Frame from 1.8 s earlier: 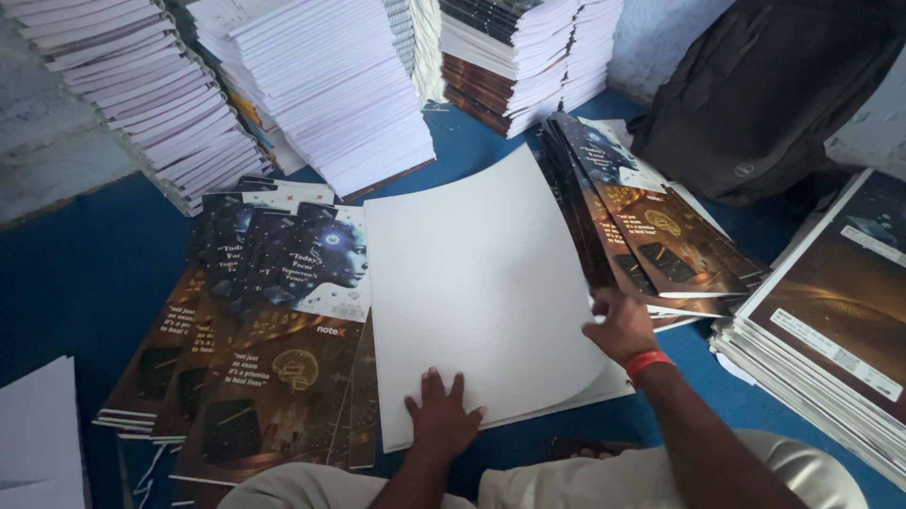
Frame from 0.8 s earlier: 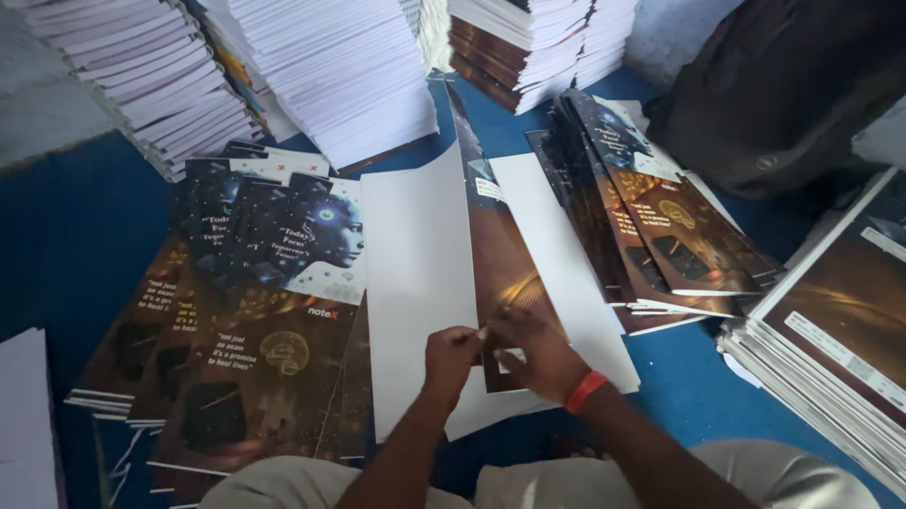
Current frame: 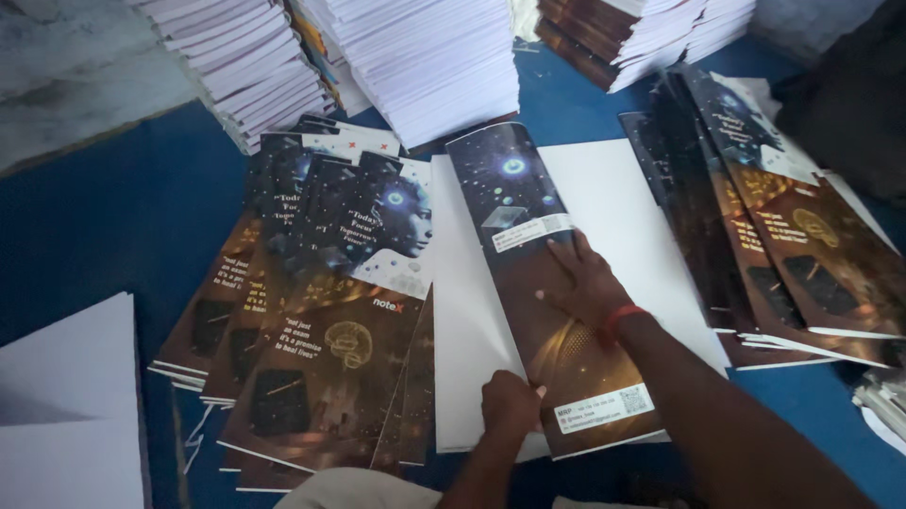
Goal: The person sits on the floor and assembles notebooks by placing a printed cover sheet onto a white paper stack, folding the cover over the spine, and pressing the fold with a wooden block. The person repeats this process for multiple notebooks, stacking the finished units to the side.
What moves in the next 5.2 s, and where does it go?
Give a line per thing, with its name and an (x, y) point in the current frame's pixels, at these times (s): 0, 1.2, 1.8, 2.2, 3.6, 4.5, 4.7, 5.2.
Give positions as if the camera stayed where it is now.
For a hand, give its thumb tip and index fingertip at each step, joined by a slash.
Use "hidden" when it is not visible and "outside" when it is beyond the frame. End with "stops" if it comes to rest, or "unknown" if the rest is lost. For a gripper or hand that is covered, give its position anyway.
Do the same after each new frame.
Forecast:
printed notebook cover sheet: (545, 290) (527, 281) (520, 280) stops
left hand: (545, 390)/(521, 390) (481, 314)/(461, 305) (481, 317)/(460, 304) (486, 313)/(471, 302) (521, 366)/(511, 286) (520, 367)/(513, 286) (521, 367)/(514, 286) (510, 332)/(513, 274)
right hand: (541, 297)/(552, 241) (511, 303)/(526, 250) (500, 303)/(519, 251) (500, 304)/(518, 253) (608, 413)/(578, 347) (624, 471)/(620, 462) (624, 475)/(627, 472) (612, 330)/(593, 325)

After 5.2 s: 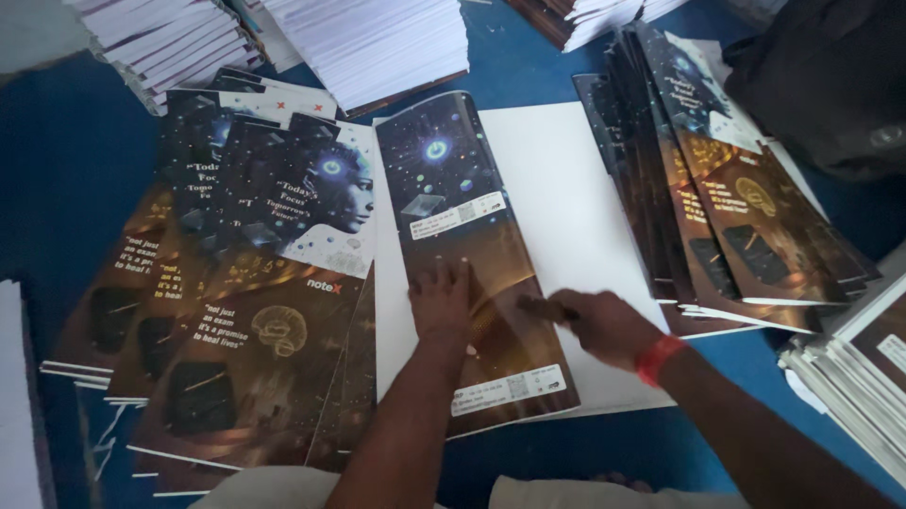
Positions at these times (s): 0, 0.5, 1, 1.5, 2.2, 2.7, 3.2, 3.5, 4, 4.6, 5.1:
printed notebook cover sheet: (469, 254) (467, 253) (463, 249) (464, 250) (468, 249) (466, 250) (466, 251) (467, 249) (468, 250) (463, 255) (486, 272)
wooden block: (555, 311) (536, 221) (525, 230) (535, 251) (551, 290) (556, 320) (559, 356) (561, 381) (569, 414) (565, 411) (570, 347)
left hand: (463, 314)/(464, 254) (467, 324)/(474, 247) (472, 291)/(484, 259) (475, 302)/(482, 260) (468, 301)/(486, 260) (467, 299)/(486, 262) (467, 311)/(485, 261) (469, 313)/(487, 260) (466, 358)/(480, 281) (493, 384)/(465, 302) (468, 415)/(475, 320)
right hand: (564, 316)/(545, 310) (512, 238)/(498, 224) (512, 240)/(496, 227) (528, 263)/(508, 249) (542, 296)/(531, 289) (548, 326)/(540, 318) (541, 357)/(556, 344) (547, 374)/(564, 368) (551, 409)/(566, 411) (569, 409)/(551, 403) (550, 404)/(550, 354)

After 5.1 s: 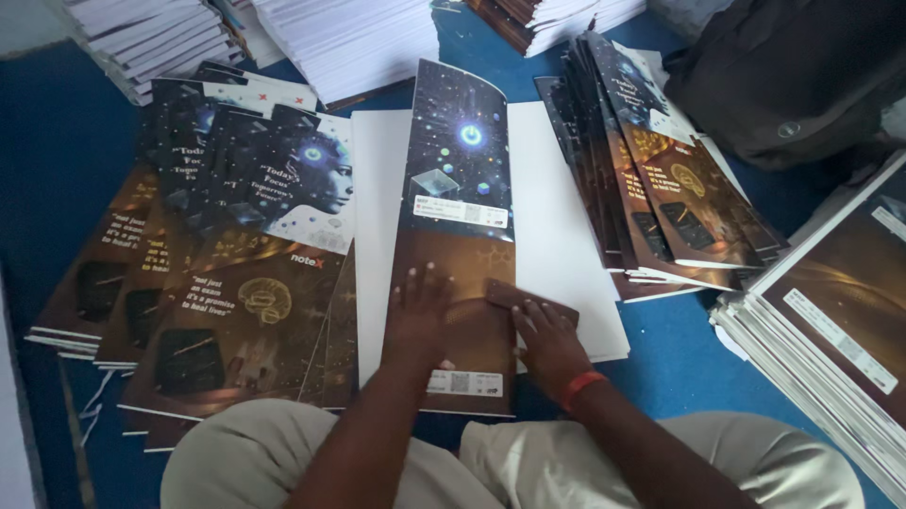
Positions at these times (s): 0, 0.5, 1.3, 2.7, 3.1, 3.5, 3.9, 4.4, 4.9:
wooden block: (532, 303) (527, 296) (523, 267) (516, 243) (515, 236) (516, 230) (516, 225) (515, 221) (514, 217)
left hand: (446, 367)/(450, 282) (442, 370)/(452, 280) (447, 359)/(454, 276) (451, 361)/(455, 273) (451, 365)/(455, 275) (450, 354)/(455, 274) (457, 354)/(458, 273) (456, 358)/(458, 273) (455, 345)/(458, 271)
right hand: (517, 353)/(516, 309) (510, 356)/(517, 301) (510, 355)/(509, 268) (510, 305)/(503, 248) (509, 309)/(501, 241) (524, 294)/(503, 234) (526, 276)/(503, 229) (512, 267)/(501, 224) (514, 264)/(501, 222)

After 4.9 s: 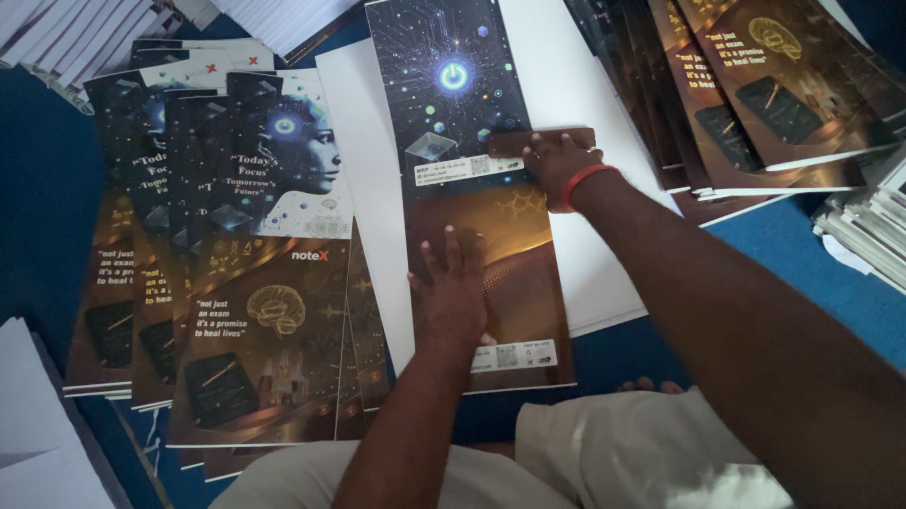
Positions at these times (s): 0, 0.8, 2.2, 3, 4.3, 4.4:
wooden block: (541, 141) (537, 139) (538, 126) (537, 118) (534, 100) (535, 99)
left hand: (488, 323)/(476, 235) (487, 337)/(475, 236) (491, 333)/(478, 235) (488, 313)/(474, 232) (494, 334)/(479, 236) (494, 341)/(479, 239)
right hand: (549, 204)/(524, 151) (533, 198)/(521, 148) (551, 190)/(520, 131) (560, 193)/(518, 125) (557, 184)/(517, 106) (557, 184)/(516, 106)

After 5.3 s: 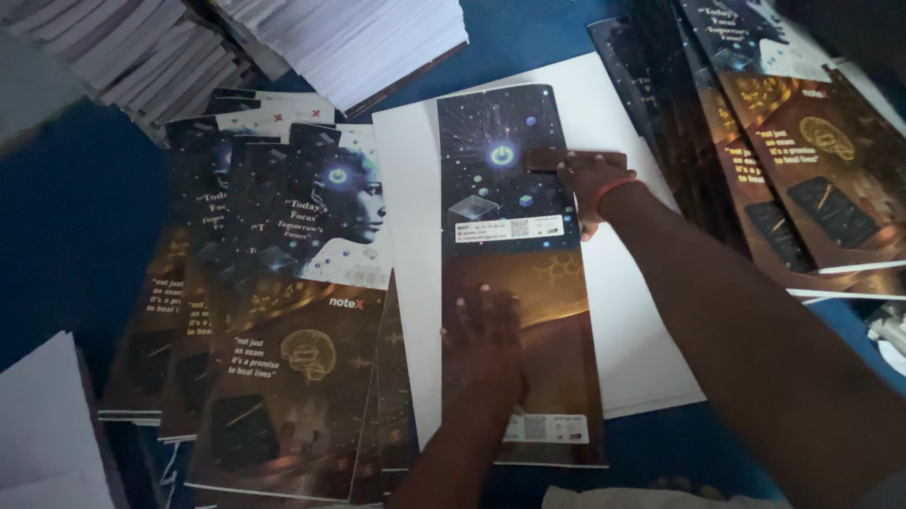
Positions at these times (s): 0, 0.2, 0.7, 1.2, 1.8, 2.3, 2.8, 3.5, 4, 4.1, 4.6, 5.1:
printed notebook cover sheet: (512, 262) (512, 263) (513, 268) (510, 268) (512, 269) (510, 267) (510, 265) (511, 262) (509, 280) (512, 283) (496, 289) (511, 278)
wooden block: (575, 163) (574, 159) (575, 155) (576, 142) (576, 135) (575, 120) (580, 117) (602, 136) (638, 258) (648, 284) (634, 385) hidden
left hand: (525, 396)/(509, 296) (523, 392)/(508, 296) (516, 389)/(507, 301) (508, 354)/(506, 300) (515, 356)/(509, 301) (516, 349)/(508, 304) (518, 348)/(507, 303) (521, 358)/(508, 300) (524, 375)/(504, 310) (519, 391)/(507, 316) (513, 383)/(501, 335) (515, 339)/(478, 321)
right hand: (588, 241)/(559, 164) (587, 239)/(557, 162) (588, 236)/(559, 158) (588, 222)/(561, 150) (588, 217)/(559, 141) (584, 208)/(562, 121) (577, 213)/(574, 116) (577, 192)/(591, 100) (632, 300)/(648, 226) (640, 323)/(634, 272) (669, 387)/(668, 379) (571, 390)/(568, 380)

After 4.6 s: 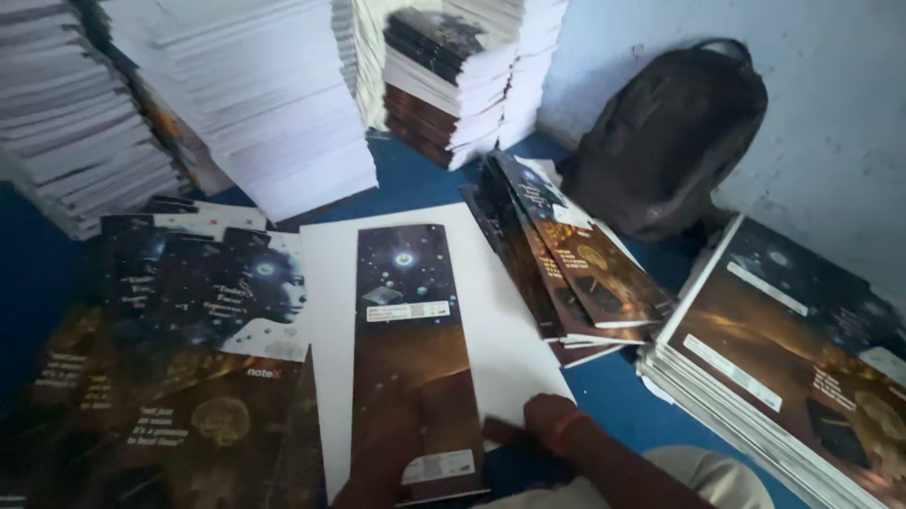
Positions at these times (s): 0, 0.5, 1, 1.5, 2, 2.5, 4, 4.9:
printed notebook cover sheet: (412, 346) (421, 346) (513, 258) (580, 211) (586, 243) stops
printed notebook cover sheet: (488, 332) (488, 332) (488, 332) (488, 332) (488, 332) (488, 332) (443, 330) (456, 312)
left hand: (423, 426)/(414, 388) (423, 398)/(392, 389) (425, 421)/(397, 387) (423, 427)/(397, 387) (424, 423)/(395, 383) (434, 429)/(386, 384) (384, 399)/(338, 384) (411, 356)/(394, 354)
right hand: (536, 428)/(535, 425) (467, 436)/(464, 434) (559, 303)/(566, 280) (605, 259)/(606, 236) (565, 297)/(580, 290) (535, 378)/(548, 345) (556, 354)/(562, 317) (441, 404)/(439, 367)

